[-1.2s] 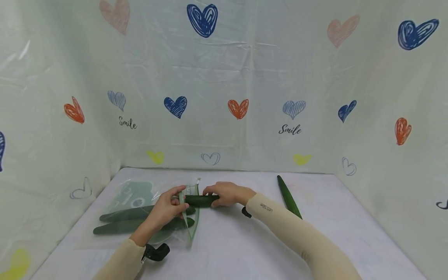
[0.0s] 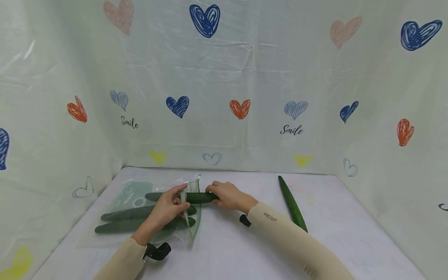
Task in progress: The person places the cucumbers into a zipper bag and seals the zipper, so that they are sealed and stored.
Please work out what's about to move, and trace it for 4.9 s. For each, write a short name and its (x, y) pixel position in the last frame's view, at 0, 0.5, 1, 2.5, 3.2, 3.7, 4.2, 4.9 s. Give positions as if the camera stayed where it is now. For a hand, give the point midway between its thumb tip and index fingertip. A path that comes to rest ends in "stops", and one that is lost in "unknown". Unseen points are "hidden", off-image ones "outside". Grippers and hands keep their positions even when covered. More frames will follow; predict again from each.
green cucumber: (183, 198) (170, 199) (169, 199) (171, 197) (157, 198) (157, 198) (163, 200) (163, 200)
right hand: (206, 200) (193, 200) (191, 200) (195, 199) (183, 199) (191, 199) (195, 201) (199, 206)

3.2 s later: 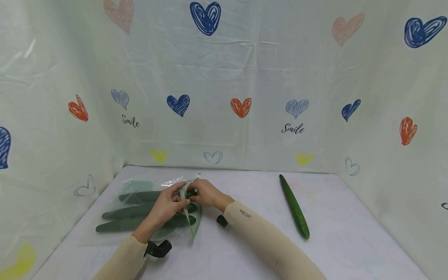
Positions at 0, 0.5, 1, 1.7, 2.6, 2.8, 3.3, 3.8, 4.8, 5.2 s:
green cucumber: (295, 205) (295, 205) (295, 205) (295, 205) (295, 205) (295, 205) (295, 205) (298, 208) (279, 205) (257, 210)
left hand: (185, 193) (186, 195) (187, 196) (190, 198) stops
right hand: (184, 197) (192, 198) (196, 200) (199, 204) (249, 204) (263, 205) (286, 203) (289, 210) (277, 209) (258, 216)

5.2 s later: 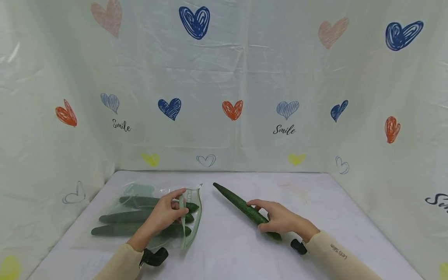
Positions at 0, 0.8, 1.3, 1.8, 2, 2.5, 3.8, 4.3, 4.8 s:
green cucumber: (249, 211) (236, 218) (226, 215) (211, 200) (204, 199) (197, 200) (189, 198) (177, 197) (177, 197)
left hand: (184, 201) (183, 198) (186, 202) (187, 202) (189, 203) (191, 207) stops
right hand: (251, 217) (242, 225) (235, 221) (216, 204) (211, 203) (206, 204) (213, 203) (202, 203) (208, 205)

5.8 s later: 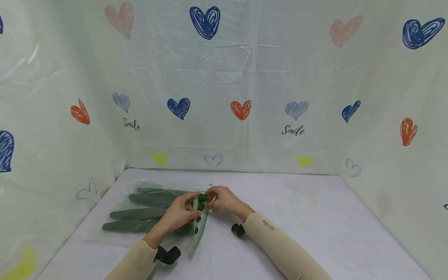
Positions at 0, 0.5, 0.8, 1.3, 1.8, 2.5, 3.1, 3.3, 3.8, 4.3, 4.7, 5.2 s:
left hand: (198, 205) (197, 204) (197, 204) (197, 204) (197, 204) (199, 207) (197, 198) (197, 193) (201, 187) stops
right hand: (202, 203) (198, 207) (200, 210) (198, 213) (198, 214) (208, 197) (208, 190) (207, 190) (205, 189) stops

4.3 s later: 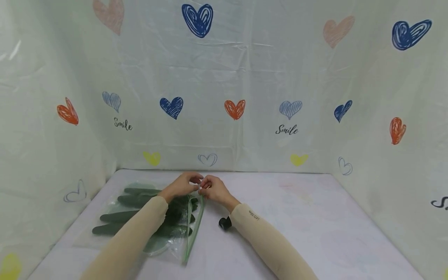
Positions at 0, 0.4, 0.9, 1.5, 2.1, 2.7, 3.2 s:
right hand: (197, 191) (198, 191) (196, 191) (197, 201) (195, 215) (191, 234) (183, 256)

